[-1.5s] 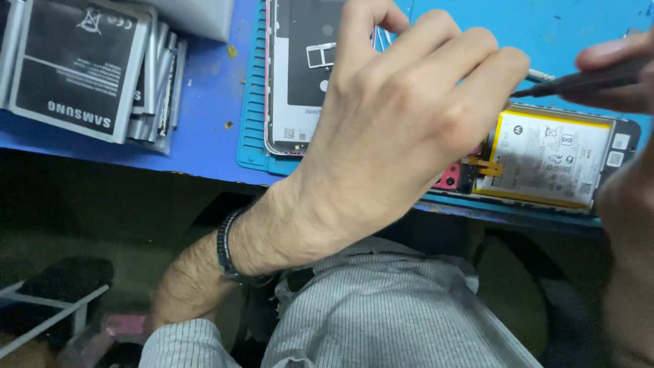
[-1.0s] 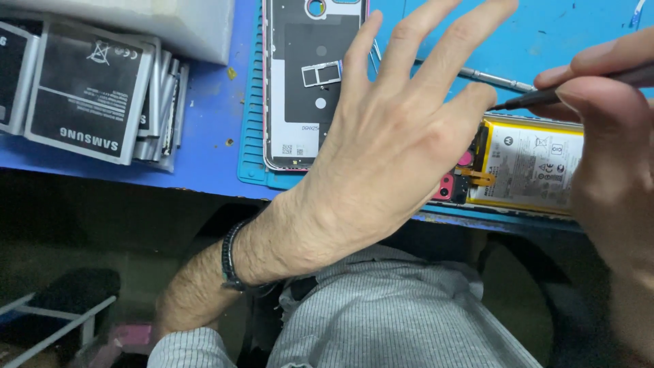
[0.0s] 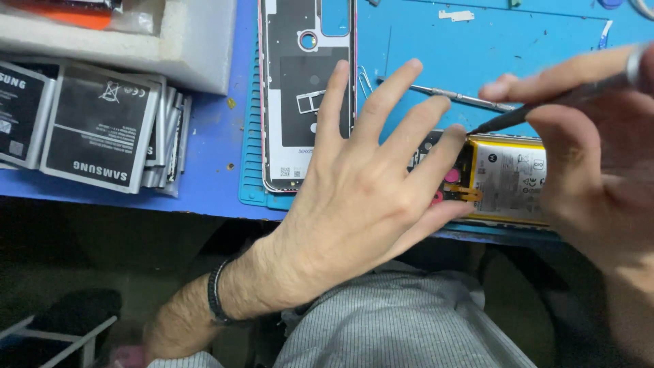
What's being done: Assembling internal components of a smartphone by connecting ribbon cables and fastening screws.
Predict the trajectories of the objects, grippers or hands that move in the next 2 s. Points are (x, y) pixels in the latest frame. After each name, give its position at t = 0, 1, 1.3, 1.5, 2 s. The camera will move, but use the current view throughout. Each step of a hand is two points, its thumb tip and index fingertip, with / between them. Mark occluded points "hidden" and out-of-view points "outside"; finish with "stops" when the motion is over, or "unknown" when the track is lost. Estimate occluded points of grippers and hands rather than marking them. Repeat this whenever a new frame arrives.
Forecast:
dark gray precision screwdriver: (567, 99) (550, 124) (574, 122) (554, 126) (560, 129)
left hand: (472, 204)/(449, 132) (473, 214)/(429, 147) (485, 253)/(447, 133) (497, 238)/(457, 130) (484, 248)/(459, 137)
right hand: (554, 91)/(518, 100) (575, 121)/(545, 105) (550, 107)/(523, 112) (516, 133)/(597, 81) (487, 151)/(649, 79)

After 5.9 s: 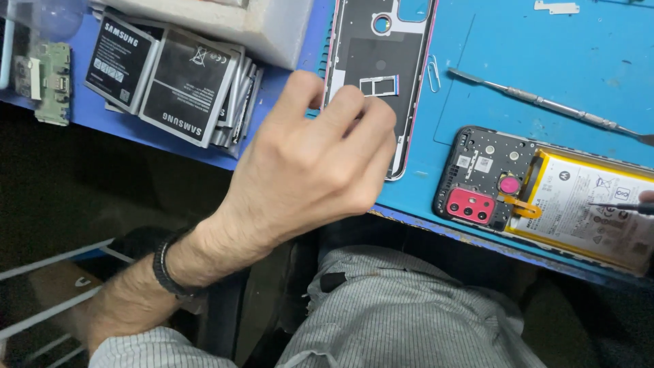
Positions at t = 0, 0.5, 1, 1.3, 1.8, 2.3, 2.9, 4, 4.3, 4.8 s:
dark gray precision screwdriver: hidden hidden outside (598, 141) (593, 146) (586, 140) (576, 112) (568, 110) (567, 111) (552, 109)
left hand: (371, 111)/(352, 154) (340, 88)/(337, 145) (448, 113)/(444, 153) (453, 124)/(448, 137) (457, 119)/(447, 131) (458, 117)/(447, 129) (499, 178)/(439, 137) (297, 115)/(316, 135) (329, 113)/(341, 150) (348, 122)/(364, 168)

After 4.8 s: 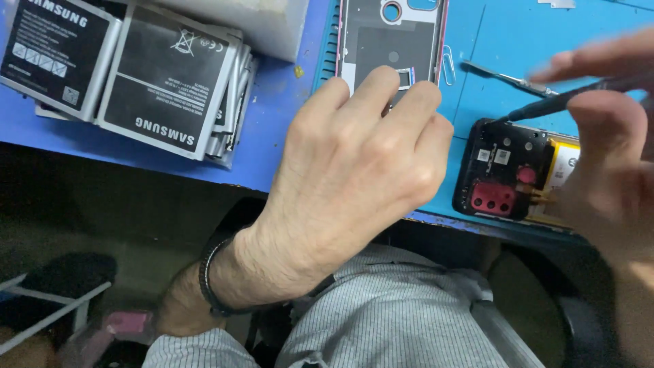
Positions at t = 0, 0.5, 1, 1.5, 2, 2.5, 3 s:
dark gray precision screwdriver: (572, 99) (593, 100) (593, 94) (645, 141) (640, 174) (649, 184) (644, 169)
left hand: (373, 120)/(397, 171) (410, 41)/(421, 76) (454, 71)/(418, 79) (495, 121)/(511, 148) (597, 166)/(574, 170) (596, 172)/(576, 177) (551, 201)/(550, 160)
right hand: (584, 108)/(559, 93) (544, 110)/(537, 97) (535, 78)/(565, 82) outside/(637, 121) outside/(643, 169) (637, 211)/(649, 217) (644, 184)/(620, 170)

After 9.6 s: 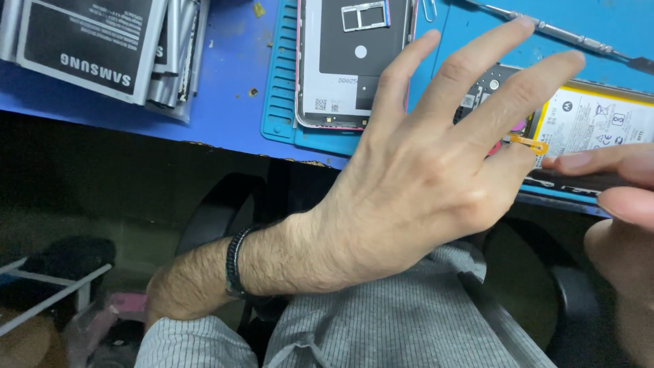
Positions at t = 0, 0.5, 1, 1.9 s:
dark gray precision screwdriver: (600, 157) (590, 184) (639, 208) outside
left hand: (509, 120)/(502, 159) (543, 90)/(573, 83) (540, 165)/(525, 167) (555, 185)/(548, 172)

